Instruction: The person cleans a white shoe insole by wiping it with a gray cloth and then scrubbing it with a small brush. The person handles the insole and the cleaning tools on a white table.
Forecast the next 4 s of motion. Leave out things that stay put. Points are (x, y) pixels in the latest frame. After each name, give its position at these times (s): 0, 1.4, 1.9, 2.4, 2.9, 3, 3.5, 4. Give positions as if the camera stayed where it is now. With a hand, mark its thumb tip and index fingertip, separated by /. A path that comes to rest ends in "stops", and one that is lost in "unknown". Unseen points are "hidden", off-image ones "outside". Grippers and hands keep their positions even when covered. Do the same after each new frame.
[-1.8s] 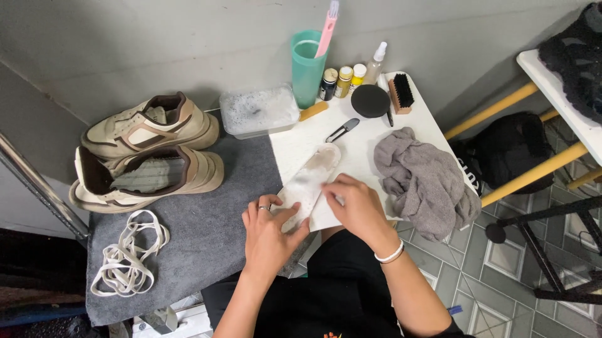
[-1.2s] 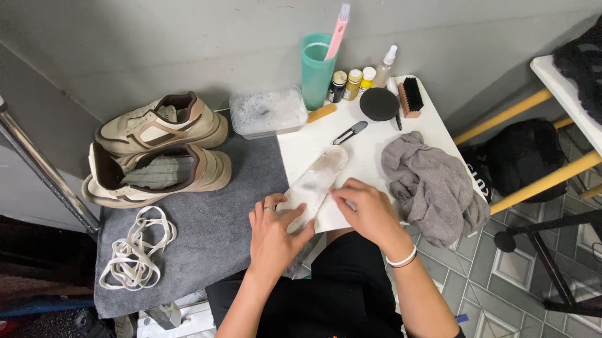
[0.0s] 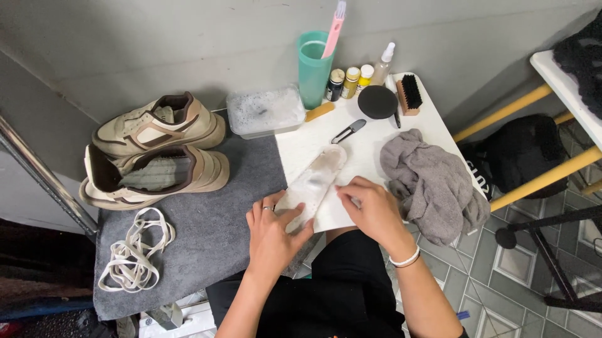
right hand: (344, 196)/(335, 200) (341, 189)/(339, 185) outside outside/(206, 333) (353, 190)/(349, 175) (352, 199)/(348, 181) (343, 201)/(331, 200) (344, 192)/(331, 182)

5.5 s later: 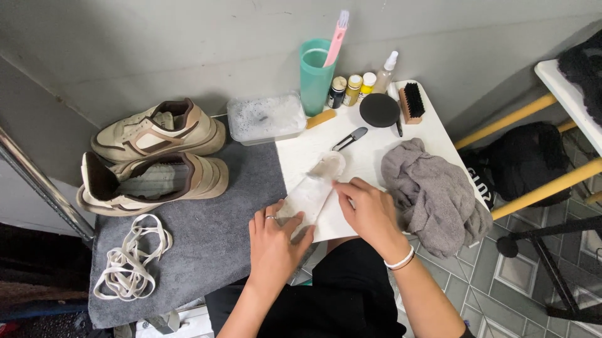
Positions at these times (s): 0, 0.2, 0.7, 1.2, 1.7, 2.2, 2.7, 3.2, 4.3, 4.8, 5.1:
clear plastic toothbrush: (333, 183) (334, 184) (330, 189) (327, 195) (324, 190) (334, 185) (332, 192) (337, 188) (340, 190) (336, 193) (342, 188)
right hand: (342, 193)/(332, 185) (342, 195)/(333, 187) (339, 200)/(329, 191) (335, 206)/(323, 195) (334, 198)/(323, 192) (344, 194)/(333, 189) (342, 201)/(332, 194) (345, 197)/(337, 190) (348, 199)/(340, 189) (346, 204)/(337, 194) (351, 198)/(343, 189)

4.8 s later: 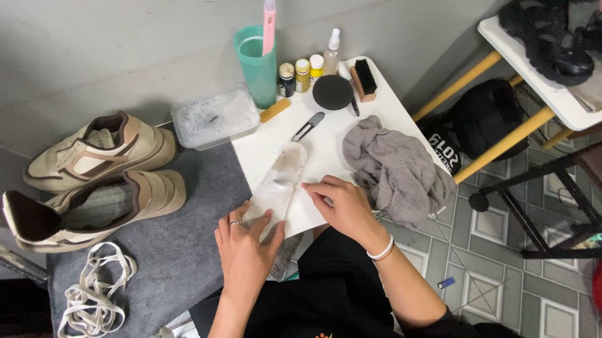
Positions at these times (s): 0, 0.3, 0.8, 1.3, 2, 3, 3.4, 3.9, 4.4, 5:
clear plastic toothbrush: (302, 185) (305, 179) (304, 182) (303, 187) (312, 178) (297, 181) (286, 192) (292, 183) (284, 193) (293, 188)
right hand: (313, 194)/(302, 186) (316, 188)/(307, 179) (314, 191)/(304, 185) (315, 195)/(302, 187) (322, 187)/(313, 180) (305, 189)/(296, 182) (295, 200)/(286, 193) (300, 193)/(291, 184) (296, 200)/(285, 195) (301, 195)/(295, 194)

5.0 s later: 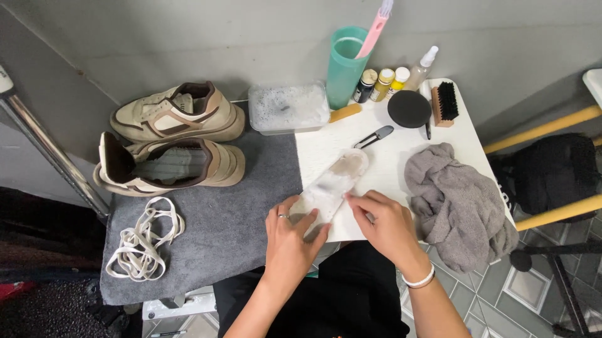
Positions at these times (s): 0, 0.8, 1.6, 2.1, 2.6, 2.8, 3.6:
clear plastic toothbrush: (345, 195) (361, 187) (370, 184) (364, 193) (343, 195) (354, 187) (357, 180)
right hand: (352, 205)/(346, 202) (366, 197)/(360, 190) (377, 196)/(372, 192) (369, 204)/(366, 207) (348, 208)/(342, 200) (358, 197)/(352, 191) (364, 189)/(357, 183)

